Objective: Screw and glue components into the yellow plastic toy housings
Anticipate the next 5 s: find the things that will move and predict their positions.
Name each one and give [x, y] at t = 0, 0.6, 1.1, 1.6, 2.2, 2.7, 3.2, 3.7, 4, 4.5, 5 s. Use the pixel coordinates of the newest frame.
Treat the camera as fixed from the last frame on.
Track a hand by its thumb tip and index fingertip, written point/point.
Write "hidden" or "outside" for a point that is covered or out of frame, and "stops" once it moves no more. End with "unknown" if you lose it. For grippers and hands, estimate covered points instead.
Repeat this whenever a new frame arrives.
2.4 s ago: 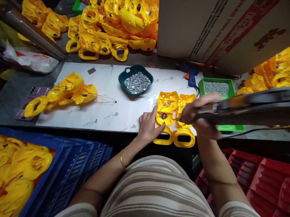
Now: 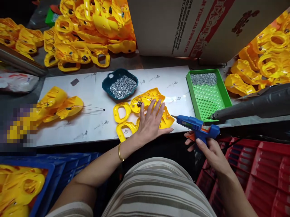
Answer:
blue hot glue gun: [199, 127] [197, 126] [198, 126] [197, 126] [194, 107] [183, 98] [181, 98] [180, 99] [180, 98] [182, 79] [170, 68]
left hand: [171, 129]/[165, 104] [172, 128]/[167, 105] [171, 128]/[167, 106] [171, 129]/[167, 106] [162, 107]/[154, 88] [163, 107]/[155, 86] [163, 107]/[155, 86] [163, 106]/[155, 86] [164, 106]/[155, 86] [163, 106]/[151, 83] [158, 119]/[149, 95]
right hand: [196, 139]/[188, 135] [194, 138]/[187, 136] [195, 138]/[190, 140] [195, 137]/[193, 141] [189, 118]/[184, 117] [179, 105]/[177, 105] [177, 107]/[176, 110] [176, 107]/[176, 111] [176, 108]/[178, 111] [179, 85]/[175, 89] [165, 66]/[170, 73]

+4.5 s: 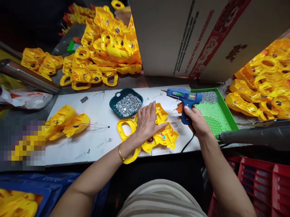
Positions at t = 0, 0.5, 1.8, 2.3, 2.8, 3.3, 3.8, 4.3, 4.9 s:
blue hot glue gun: [185, 99] [173, 87] stops
yellow plastic toy housing: [152, 139] [154, 142] [153, 142] [152, 142] [152, 143] [150, 146] [147, 153] [145, 145] [144, 143]
left hand: [167, 123]/[155, 102] [162, 138]/[154, 114] [166, 138]/[168, 133] [171, 136]/[170, 137] [173, 137]/[172, 138] [171, 143]/[171, 144] [169, 148]/[169, 136] [164, 141]/[164, 130] [150, 118]/[152, 113]
right hand: [183, 106]/[179, 108] [169, 85]/[174, 92] [177, 136]/[175, 134] [185, 135]/[180, 129] [178, 140]/[174, 133] [173, 141]/[169, 138] [168, 148]/[167, 141] [157, 112]/[158, 113] [160, 103]/[158, 103]

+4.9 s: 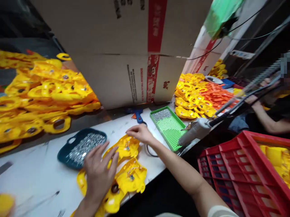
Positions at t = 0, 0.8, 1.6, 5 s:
left hand: [119, 152]/[120, 146] [130, 141]/[131, 142] [132, 142]/[133, 144] [95, 150]/[95, 141]
right hand: [127, 132]/[126, 133] [139, 136]/[136, 135] [134, 138]/[133, 145] unknown

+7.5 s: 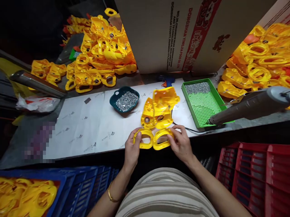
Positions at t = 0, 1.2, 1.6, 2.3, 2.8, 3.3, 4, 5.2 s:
yellow plastic toy housing: [163, 118] [172, 117] [173, 117] [174, 118] stops
small round metal component: [160, 118] [170, 116] [174, 110] [173, 114] [173, 116] [175, 118] [170, 119] [171, 119]
left hand: [140, 132]/[141, 128] [168, 121]/[164, 114] [173, 116]/[171, 113] [171, 113]/[170, 111] [171, 115]/[169, 114] [163, 113]/[163, 111] [167, 122]/[167, 108] [166, 120]/[166, 105]
right hand: [170, 136]/[168, 130] [173, 113]/[174, 116] [174, 109]/[175, 115] [173, 114]/[171, 112] [175, 117]/[174, 115] [175, 118]/[175, 116] [171, 120]/[170, 118] [174, 120]/[173, 118]

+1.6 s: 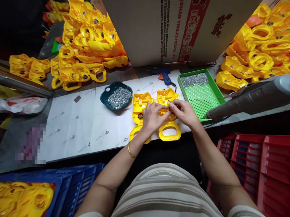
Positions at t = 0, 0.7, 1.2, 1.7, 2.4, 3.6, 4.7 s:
small round metal component: [169, 105] [168, 110] [168, 112] [170, 114] [166, 115] stops
left hand: [168, 112]/[167, 109] [166, 109]/[165, 107] [166, 111]/[164, 110] [157, 109]/[158, 107] [162, 119]/[162, 104] [161, 116]/[161, 101] [168, 116]/[166, 106]
right hand: [169, 105]/[170, 111] [168, 110]/[166, 107] [169, 113]/[169, 111] [171, 114]/[170, 112] [167, 116]/[166, 114] [169, 116]/[168, 114] [166, 123]/[164, 121]

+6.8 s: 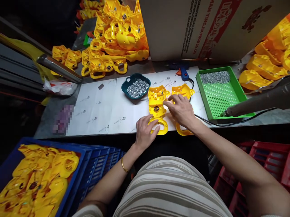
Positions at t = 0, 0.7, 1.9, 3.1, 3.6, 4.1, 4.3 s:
left hand: [158, 126]/[157, 121] [159, 107]/[160, 107] [157, 116]/[151, 101] [158, 114]/[152, 98] [157, 113]/[149, 99] [160, 98]/[160, 91] [160, 100]/[160, 98]
right hand: [170, 106]/[166, 104] [163, 106]/[161, 104] [158, 112]/[159, 111] [164, 109]/[163, 108] [170, 90]/[169, 89] [164, 94]/[160, 93] [171, 97]/[168, 96]

